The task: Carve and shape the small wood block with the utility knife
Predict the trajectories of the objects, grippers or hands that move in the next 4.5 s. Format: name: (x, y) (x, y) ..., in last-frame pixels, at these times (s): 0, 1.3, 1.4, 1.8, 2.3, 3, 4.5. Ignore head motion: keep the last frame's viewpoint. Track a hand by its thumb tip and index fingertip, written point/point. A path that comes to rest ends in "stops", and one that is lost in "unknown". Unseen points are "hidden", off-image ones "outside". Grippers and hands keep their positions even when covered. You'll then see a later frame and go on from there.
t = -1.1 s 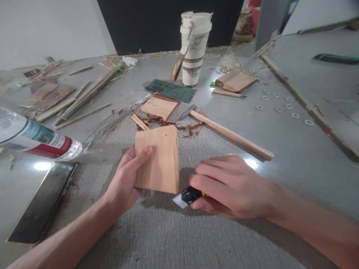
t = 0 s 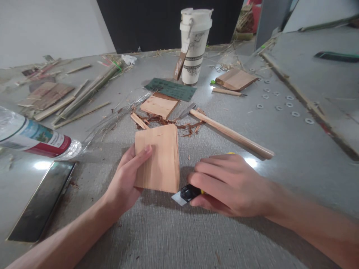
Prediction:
small square wood block: (158, 158) (156, 159) (159, 164) (160, 164) (160, 163) (161, 164) (166, 174)
black and yellow utility knife: (201, 191) (203, 188) (205, 179) (206, 183) (204, 190) (203, 190) (228, 149)
left hand: (154, 145)/(154, 143) (151, 147)/(151, 144) (155, 150)/(155, 147) (155, 151)/(155, 147) (155, 150)/(156, 148) (157, 150)/(158, 148) (162, 158)/(162, 155)
right hand: (192, 205)/(196, 187) (193, 202)/(198, 186) (196, 194)/(199, 179) (197, 193)/(199, 181) (195, 204)/(197, 186) (194, 205)/(199, 187) (214, 152)/(211, 145)

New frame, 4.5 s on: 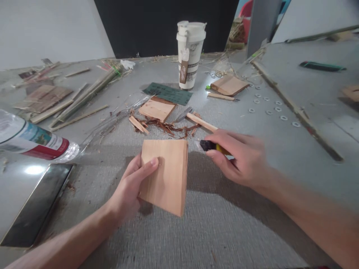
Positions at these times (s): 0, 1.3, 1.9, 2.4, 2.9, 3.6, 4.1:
small square wood block: (164, 175) (162, 160) (165, 155) (191, 169) (177, 186) stops
black and yellow utility knife: (221, 150) (206, 175) (211, 165) (245, 175) (222, 183) (222, 184) (219, 184)
left hand: (159, 158)/(160, 156) (157, 153)/(156, 143) (158, 156)/(160, 145) (140, 145)/(148, 162) (165, 188)/(168, 183) (163, 189)/(170, 184) (183, 200)/(179, 199)
right hand: (208, 152)/(205, 147) (185, 192)/(196, 177) (192, 171)/(194, 164) (212, 173)/(211, 167) (199, 183)/(200, 182) (199, 184)/(199, 182) (197, 185)/(194, 181)

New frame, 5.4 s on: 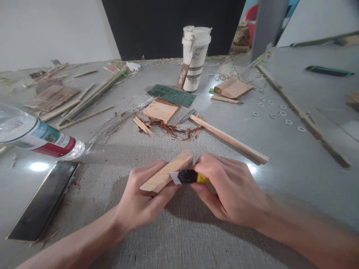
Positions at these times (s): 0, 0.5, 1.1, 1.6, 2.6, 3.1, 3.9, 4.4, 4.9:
small square wood block: (167, 174) (165, 181) (169, 189) (165, 180) (162, 180) (163, 181) stops
black and yellow utility knife: (202, 178) (202, 180) (244, 135) (201, 180) (202, 180) (239, 130) (209, 173) (208, 169) (227, 144)
left hand: (178, 182)/(174, 188) (176, 188)/(166, 202) (173, 197)/(160, 218) (172, 186)/(163, 201) (171, 186)/(165, 202) unknown
right hand: (195, 182)/(197, 180) (198, 182)/(200, 184) (231, 137)/(234, 132) (196, 182)/(197, 182) (199, 184)/(199, 184) (226, 134)/(231, 134) (203, 180)/(209, 182) (204, 175)/(206, 175) (218, 141)/(220, 139)

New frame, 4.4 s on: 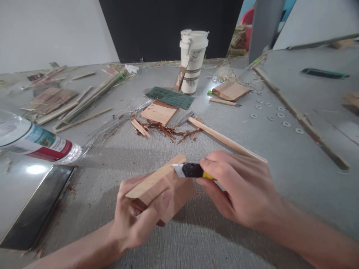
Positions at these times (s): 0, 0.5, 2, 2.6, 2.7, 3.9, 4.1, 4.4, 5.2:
small square wood block: (162, 188) (160, 189) (156, 193) (161, 180) (164, 181) (174, 174) (174, 174) (175, 174) (172, 178)
black and yellow utility knife: (206, 173) (225, 147) (217, 163) (206, 179) (198, 193) (192, 201) (191, 202) (190, 200) (210, 175)
left hand: (165, 190)/(156, 210) (165, 195)/(155, 216) (167, 202)/(165, 217) (172, 187)/(169, 198) (172, 189)/(167, 202) (170, 196)/(171, 201) (168, 199)/(169, 202) (171, 195)/(168, 203) (176, 190)/(184, 187)
right hand: (202, 180)/(204, 180) (216, 145)/(218, 143) (213, 158)/(219, 161) (198, 183)/(202, 182) (190, 197)/(195, 196) (186, 208)/(188, 202) (186, 210)/(187, 202) (185, 207)/(188, 202) (201, 176)/(208, 177)

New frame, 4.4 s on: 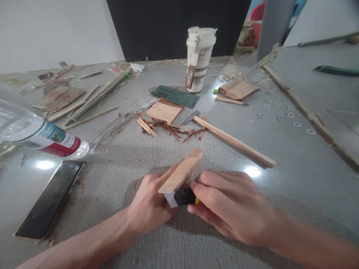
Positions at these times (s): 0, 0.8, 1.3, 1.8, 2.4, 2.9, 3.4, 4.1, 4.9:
black and yellow utility knife: (197, 198) (218, 174) (200, 197) (204, 185) (201, 192) (202, 189) (234, 138) (202, 193) (208, 174)
left hand: (177, 193)/(175, 201) (182, 188)/(190, 186) (176, 191)/(177, 203) (179, 186)/(182, 194) (176, 186)/(179, 195) (178, 187)/(185, 188) (185, 192)/(176, 207) (176, 188)/(179, 197) (181, 183)/(179, 196)
right hand: (192, 205)/(195, 200) (209, 175)/(216, 176) (197, 205)/(198, 200) (203, 179)/(208, 178) (195, 200)/(199, 196) (196, 194)/(200, 191) (222, 145)/(226, 144) (196, 199)/(199, 194) (202, 178)/(205, 175)

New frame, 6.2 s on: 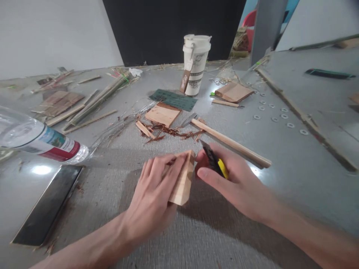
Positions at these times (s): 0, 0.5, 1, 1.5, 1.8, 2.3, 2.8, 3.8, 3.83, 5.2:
small square wood block: (183, 179) (189, 182) (189, 177) (181, 171) (180, 172) (180, 183) (183, 198) (178, 177) (178, 177) (183, 184)
black and yellow utility knife: (216, 163) (210, 168) (216, 164) (216, 164) (217, 167) (220, 165) (225, 168) (223, 160) (223, 160) (197, 211)
left hand: (172, 186)/(186, 157) (182, 193)/(192, 156) (188, 199)/(186, 151) (188, 189)/(177, 147) (190, 190)/(180, 151) (179, 171)/(175, 147) (178, 192)/(178, 196) (179, 186)/(172, 197) (179, 186)/(172, 197) (182, 200)/(189, 167)
right hand: (196, 167)/(202, 167) (189, 183)/(197, 161) (199, 168)/(202, 152) (194, 174)/(199, 158) (196, 170)/(200, 163) (199, 163)/(198, 161) (207, 173)/(200, 165) (203, 165)/(203, 162) (203, 166)/(203, 163) (190, 219)/(190, 201)

